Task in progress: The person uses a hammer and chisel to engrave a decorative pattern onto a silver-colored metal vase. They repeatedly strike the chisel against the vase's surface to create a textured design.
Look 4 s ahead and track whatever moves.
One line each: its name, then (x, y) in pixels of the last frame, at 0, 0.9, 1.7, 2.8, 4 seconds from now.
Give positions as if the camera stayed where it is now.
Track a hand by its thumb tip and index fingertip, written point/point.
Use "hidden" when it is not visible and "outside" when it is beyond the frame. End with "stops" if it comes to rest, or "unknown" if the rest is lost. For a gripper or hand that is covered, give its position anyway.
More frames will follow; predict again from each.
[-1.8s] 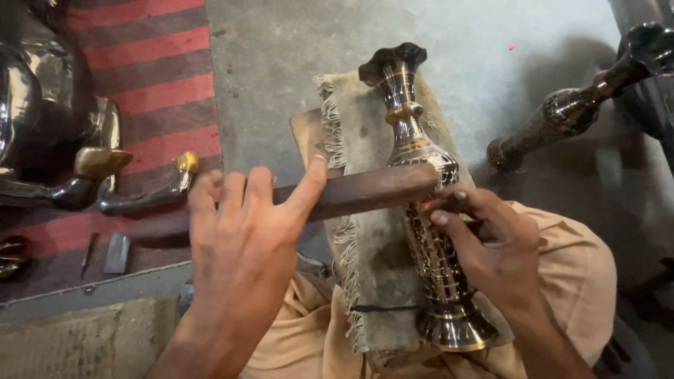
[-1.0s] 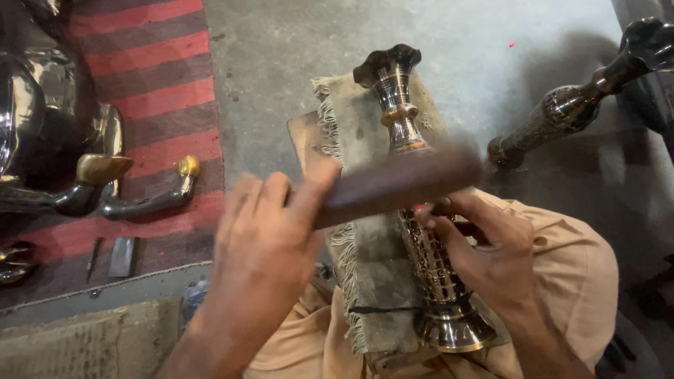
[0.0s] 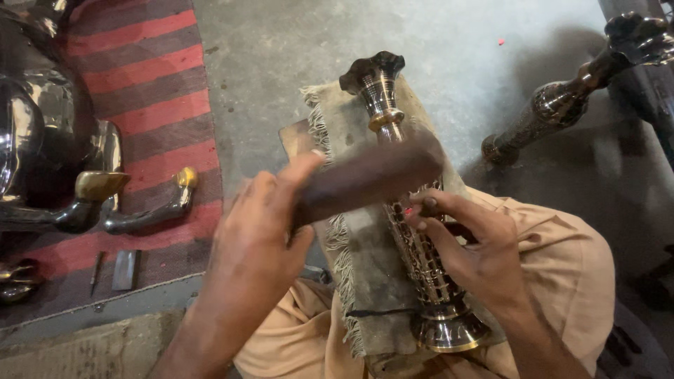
dark wooden mallet stick: (321, 197) (321, 231) (315, 223) (321, 217) (316, 241)
small metal chisel: (422, 206) (416, 223) (415, 219) (416, 219) (406, 228)
left hand: (291, 210)/(321, 162) (313, 262)/(303, 209) (295, 256)/(296, 198) (290, 229)/(313, 182) (315, 272)/(303, 230)
right hand: (425, 221)/(416, 195) (415, 241)/(409, 211) (414, 233)/(409, 209) (420, 230)/(416, 209) (410, 245)/(401, 216)

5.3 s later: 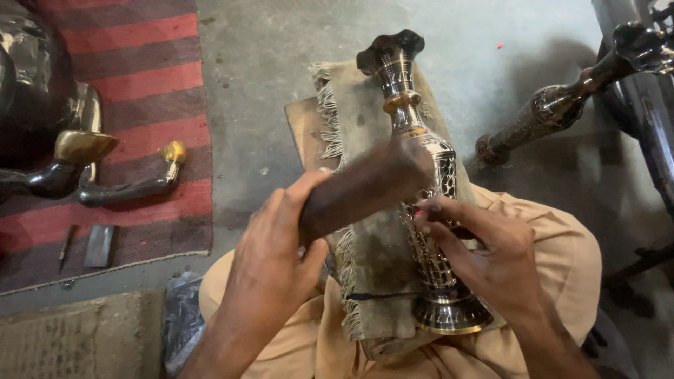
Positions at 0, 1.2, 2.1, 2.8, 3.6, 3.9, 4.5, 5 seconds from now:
dark wooden mallet stick: (335, 205) (334, 207) (318, 230) (318, 226) (328, 225) stops
left hand: (313, 236)/(325, 172) (315, 225)/(327, 168) (325, 267)/(309, 218) (312, 260)/(303, 206) (309, 240)/(315, 187) (316, 239)/(319, 186) (312, 241)/(325, 183) (310, 254)/(312, 198)
right hand: (434, 229)/(430, 203) (433, 228)/(423, 208) (431, 239)/(417, 209) (425, 238)/(417, 209) (425, 237)/(416, 217) (428, 236)/(416, 210) (427, 235)/(415, 213) (434, 237)/(422, 208)

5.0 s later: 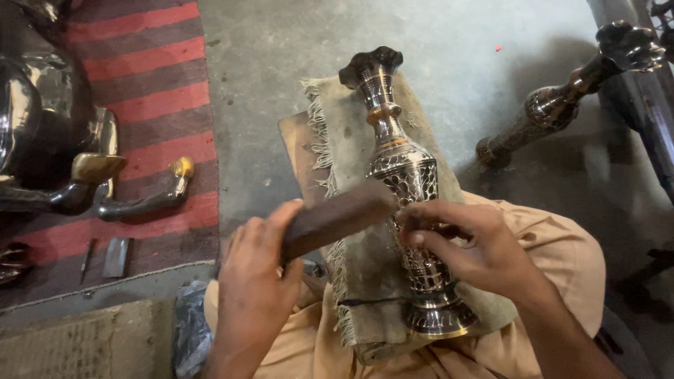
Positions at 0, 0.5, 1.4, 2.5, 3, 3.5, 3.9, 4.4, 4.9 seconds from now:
dark wooden mallet stick: (311, 230) (311, 235) (313, 227) (330, 223) (327, 217) (327, 224) (307, 226) (340, 228) (343, 224)
small metal chisel: (403, 219) (418, 221) (409, 218) (411, 219) (412, 216) (414, 218) (428, 214) (419, 216) (421, 214)
left hand: (295, 260)/(292, 206) (323, 270)/(301, 226) (310, 259)/(294, 206) (322, 246)/(319, 194) (317, 248)/(327, 196) (314, 248)/(323, 193) (339, 257)/(318, 225) (327, 253)/(329, 195) (322, 241)/(318, 193)
right hand: (417, 241)/(404, 213) (425, 244)/(408, 218) (418, 238)/(406, 209) (423, 239)/(408, 217) (424, 235)/(409, 208) (423, 238)/(410, 221) (435, 234)/(420, 212) (429, 237)/(414, 227) (422, 230)/(415, 216)

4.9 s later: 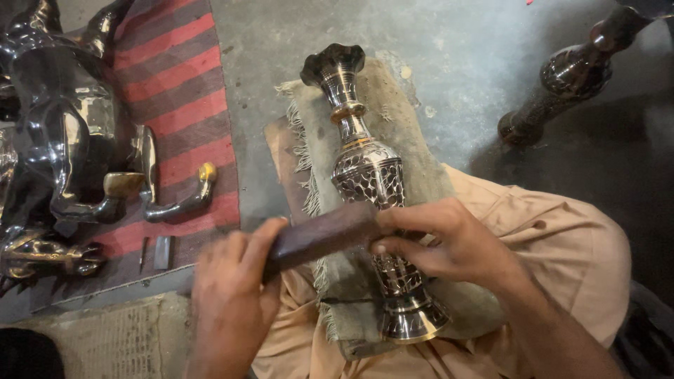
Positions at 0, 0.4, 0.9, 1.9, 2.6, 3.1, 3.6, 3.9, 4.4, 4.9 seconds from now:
dark wooden mallet stick: (295, 247) (293, 244) (289, 238) (290, 241) (248, 262) (270, 257) (293, 228) (288, 219) (286, 225) (291, 221)
small metal chisel: (379, 233) (378, 232) (378, 230) (382, 231) (409, 201) (375, 212) stops
left hand: (277, 265)/(259, 221) (275, 269)/(262, 215) (279, 263)/(262, 212) (278, 259)/(274, 208) (313, 268)/(279, 236) (296, 278)/(263, 238) (279, 258)/(274, 197) (277, 256)/(274, 196) (276, 245)/(270, 190) (279, 243)/(267, 189)
right hand: (381, 251)/(371, 237) (384, 253)/(371, 242) (387, 251)/(368, 229) (391, 251)/(377, 231) (412, 221)/(402, 200) (384, 231)/(365, 207) (385, 232)/(372, 224) (387, 229)/(372, 216) (384, 229)/(374, 227) (387, 229)/(369, 221)

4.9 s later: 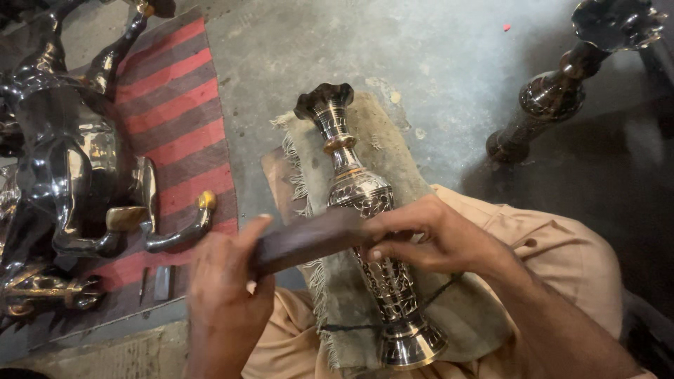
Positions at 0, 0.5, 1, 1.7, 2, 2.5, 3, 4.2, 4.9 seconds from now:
dark wooden mallet stick: (284, 248) (275, 239) (265, 251) (257, 268) (226, 309) (271, 277) (267, 271) (260, 260) (248, 256)
small metal chisel: (365, 238) (362, 238) (357, 231) (384, 212) (352, 228) (344, 237) stops
left hand: (274, 271)/(261, 220) (269, 266)/(266, 215) (271, 277)/(248, 222) (259, 295)/(238, 243) (295, 302)/(258, 276) (280, 309)/(256, 267) (267, 300)/(242, 245) (255, 280)/(239, 235) (254, 274)/(226, 231)
right hand: (377, 252)/(359, 246) (376, 252)/(356, 238) (368, 251)/(350, 230) (385, 223)/(371, 211) (363, 247)/(346, 225) (357, 254)/(340, 235) (358, 257)/(346, 248) (361, 255)/(346, 243) (360, 252)/(343, 241)

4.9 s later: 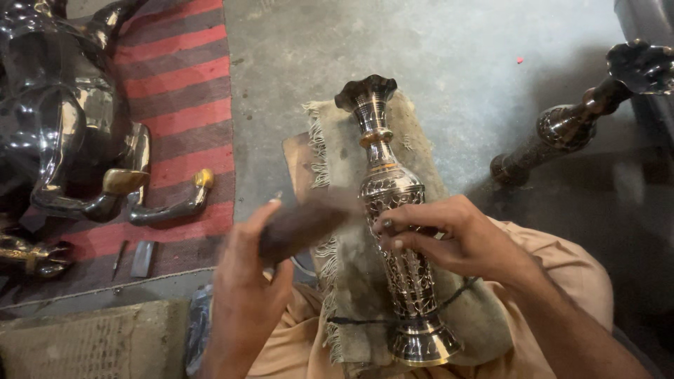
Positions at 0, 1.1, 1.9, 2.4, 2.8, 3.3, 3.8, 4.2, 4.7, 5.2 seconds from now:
dark wooden mallet stick: (290, 234) (247, 290) (292, 311) (304, 288) (301, 284) (285, 292) (300, 279) (298, 281) (287, 292) (301, 293)
small metal chisel: (386, 226) (390, 225) (354, 244) (354, 243) (356, 240) (355, 245) (361, 240) (359, 240) (338, 248) (341, 252)
left hand: (290, 253)/(275, 204) (292, 295)/(256, 264) (321, 326)/(293, 300) (313, 312)/(277, 276) (308, 307)/(273, 267) (304, 306)/(261, 269) (301, 306)/(263, 268) (303, 308)/(264, 266) (317, 316)/(269, 284) (308, 318)/(272, 280)
right hand: (399, 244)/(383, 231) (401, 242)/(383, 228) (362, 264)/(348, 251) (367, 262)/(359, 253) (369, 259)/(362, 252) (369, 263)/(353, 251) (372, 261)/(371, 256) (373, 258)/(362, 254) (347, 256)/(326, 248) (347, 266)/(341, 259)

